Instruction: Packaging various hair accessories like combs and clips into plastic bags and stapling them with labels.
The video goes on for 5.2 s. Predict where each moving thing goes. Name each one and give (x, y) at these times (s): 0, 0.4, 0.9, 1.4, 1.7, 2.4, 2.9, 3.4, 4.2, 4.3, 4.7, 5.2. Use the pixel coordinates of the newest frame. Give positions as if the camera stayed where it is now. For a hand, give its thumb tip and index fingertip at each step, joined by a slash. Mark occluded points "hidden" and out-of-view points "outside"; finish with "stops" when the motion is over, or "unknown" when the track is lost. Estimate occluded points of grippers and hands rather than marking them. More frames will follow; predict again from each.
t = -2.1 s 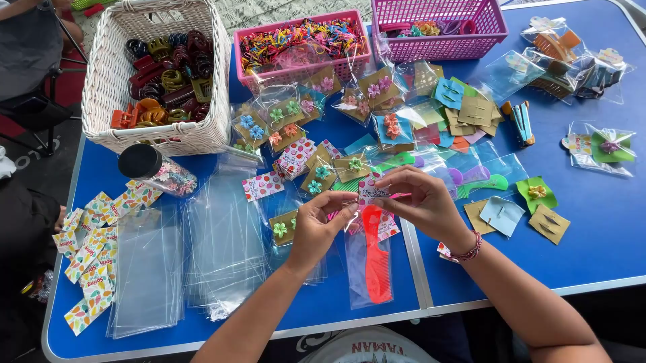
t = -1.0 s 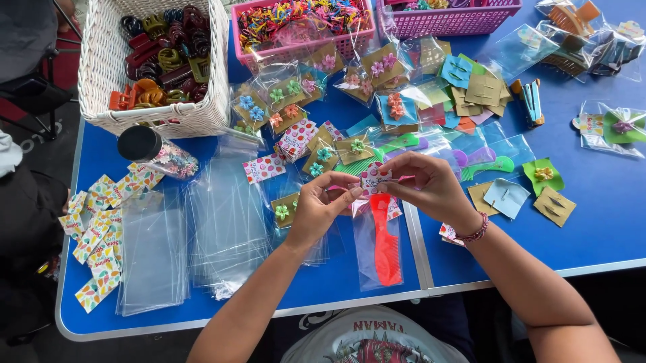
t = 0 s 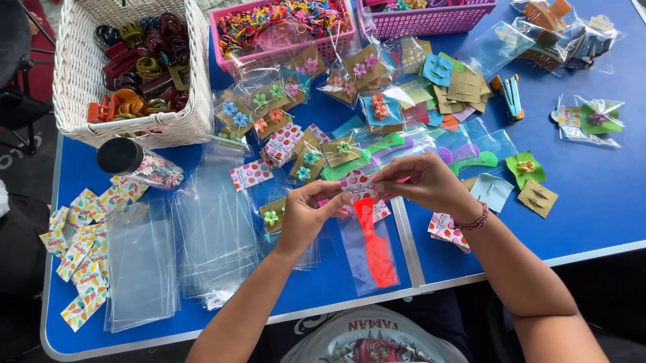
red comb in clear bag with label: (371, 237) (367, 234) (368, 238) (369, 234) (368, 235) (365, 231) (361, 233) (360, 233) (361, 232) (357, 233) (363, 237) (365, 238)

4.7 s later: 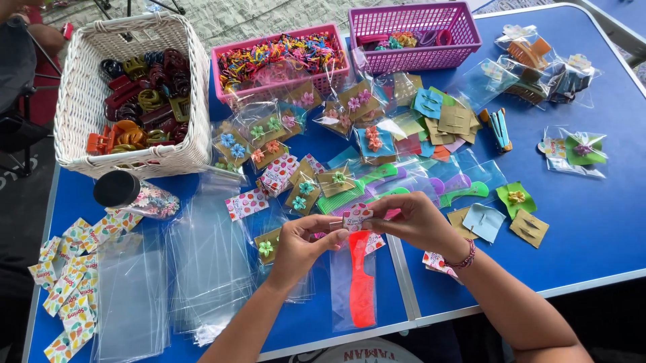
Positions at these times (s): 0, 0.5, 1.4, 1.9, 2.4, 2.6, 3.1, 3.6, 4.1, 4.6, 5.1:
red comb in clear bag with label: (357, 270) (359, 271) (354, 270) (356, 269) (353, 269) (350, 266) (348, 267) (344, 263) (312, 270) (308, 272) (308, 273)
left hand: (347, 234)/(346, 218) (342, 228)/(345, 217) (346, 230)/(347, 222) (343, 233)/(342, 224) (339, 232)/(338, 221) (337, 228)/(336, 220) (332, 229)/(331, 220) (323, 225)/(325, 216) (285, 215)/(288, 210) (280, 216)/(283, 209) (279, 217)/(283, 208)
right hand: (369, 225)/(362, 214) (370, 226)/(362, 215) (370, 226)/(360, 214) (372, 224)/(367, 217) (478, 135)/(490, 114) (477, 138)/(487, 115) (483, 135)/(495, 116) (480, 141)/(488, 117) (475, 134)/(474, 121) (445, 162)/(443, 162) (444, 166)/(437, 164)

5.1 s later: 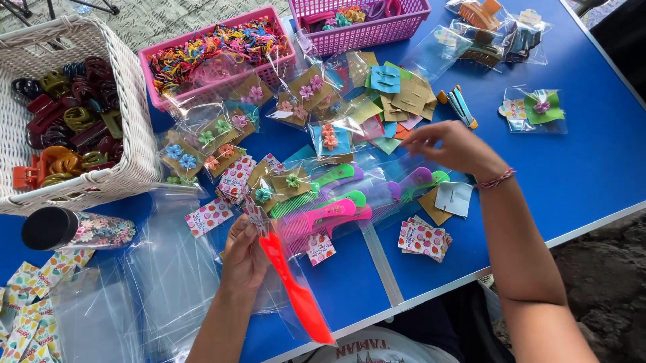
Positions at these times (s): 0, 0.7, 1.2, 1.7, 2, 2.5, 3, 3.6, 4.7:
red comb in clear bag with label: (289, 280) (293, 279) (302, 276) (311, 262) (291, 246) (296, 253) (314, 273) (312, 267) (321, 275)
blue and orange stapler: (459, 107) (459, 107) (459, 107) (459, 107) (459, 107) (459, 107) (468, 100) (337, 183) (343, 203)
light blue and brown backing cards: (448, 200) (451, 200) (438, 125) (391, 108) stops
left hand: (249, 227)/(253, 217) (255, 228)/(256, 219) (267, 226)/(270, 221) (293, 221)/(292, 218) (255, 211)/(255, 208) (270, 219)/(271, 212) (304, 234)/(304, 224) (304, 226)/(303, 216) (308, 236)/(307, 222)
right hand: (412, 150)/(405, 147) (437, 221)/(445, 184) (444, 130)/(446, 101) (412, 196)/(407, 180) (414, 166)/(408, 156) (467, 112)/(478, 94) (473, 102)/(496, 82) (340, 197)/(335, 190) (329, 225)/(326, 210)

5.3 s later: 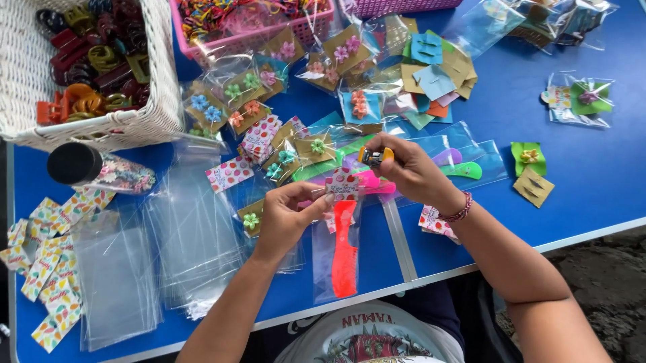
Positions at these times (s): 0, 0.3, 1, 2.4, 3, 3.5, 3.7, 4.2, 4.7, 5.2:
red comb in clear bag with label: (340, 240) (341, 241) (338, 240) (339, 229) (337, 226) (338, 224) (337, 222) (354, 333) (353, 318) (397, 218)
blue and orange stapler: (376, 157) (363, 177) (342, 186) (562, 159) (620, 101) (539, 33) (516, 19) (355, 109) (255, 181) (429, 207)
green flower-clip card with brown card: (531, 172) (531, 172) (531, 172) (531, 161) (487, 49) stops
bagged purple flower clip on green card: (580, 99) (580, 99) (580, 99) (580, 99) (578, 99) (510, 67) (523, 70) stops
left hand: (335, 198)/(333, 190) (334, 199)/(333, 190) (333, 201)/(330, 187) (321, 192)/(319, 181) (313, 188)/(312, 178) (315, 187)/(313, 176) (315, 185)/(314, 174) (353, 307)/(366, 300) (344, 278)/(354, 268) (343, 213)/(339, 191)
right hand: (383, 159)/(366, 153) (350, 148)/(358, 174) (324, 164)/(340, 179) (527, 177)/(536, 143) (571, 107)/(601, 101) (506, 33)/(526, 50) (477, 28)/(508, 24) (340, 136)/(328, 122) (249, 206)/(246, 187) (394, 234)/(404, 216)

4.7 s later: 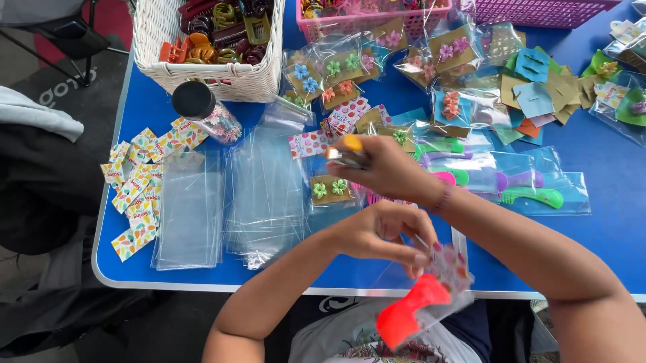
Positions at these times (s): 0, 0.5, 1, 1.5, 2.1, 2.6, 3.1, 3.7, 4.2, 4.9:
red comb in clear bag with label: (419, 302) (469, 224) (606, 214) (623, 205) stops
blue and orange stapler: (349, 152) (513, 218) outside outside (478, 180) (476, 187) (476, 184) (473, 180) (484, 178) (474, 186)
pink comb in clear bag: (436, 180) (436, 180) (436, 180) (436, 180) (408, 180) (404, 180) (406, 179) (408, 182) (418, 185) (416, 180)
left hand: (423, 261)/(435, 255) (431, 201)/(429, 180) (418, 189)/(421, 181) (407, 174)/(412, 167) (373, 182)/(378, 162) (381, 177)/(380, 161) (381, 159)/(379, 149) (370, 142)/(370, 141) (402, 181)/(402, 154) (397, 172)/(403, 160)
right hand: (333, 175)/(332, 158) (467, 237)/(480, 222) (613, 212)/(625, 217) outside (468, 191)/(465, 174) (464, 197)/(455, 177) (461, 194)/(457, 176) (462, 189)/(456, 174) (475, 188)/(471, 174) (476, 188)/(465, 181)

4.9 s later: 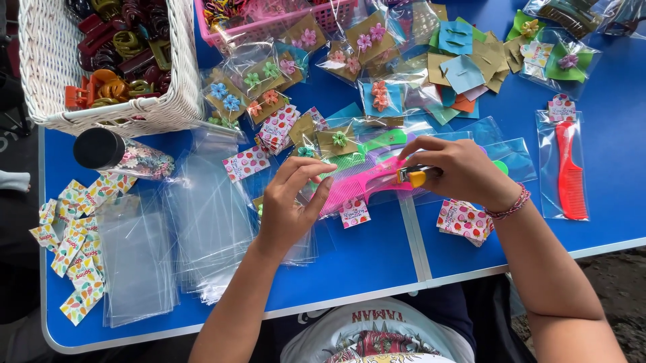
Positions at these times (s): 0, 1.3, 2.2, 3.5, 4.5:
pink comb in clear bag: (358, 182) (356, 234) (376, 246) stops
left hand: (331, 182)/(334, 168) (358, 212)/(353, 190) (358, 204)/(359, 192) (350, 197)/(359, 185) (354, 199)/(361, 190)
right hand: (420, 177)/(406, 173) (386, 184)/(388, 174) (384, 185)/(386, 180) (388, 186)/(388, 180) (380, 197)/(383, 181)

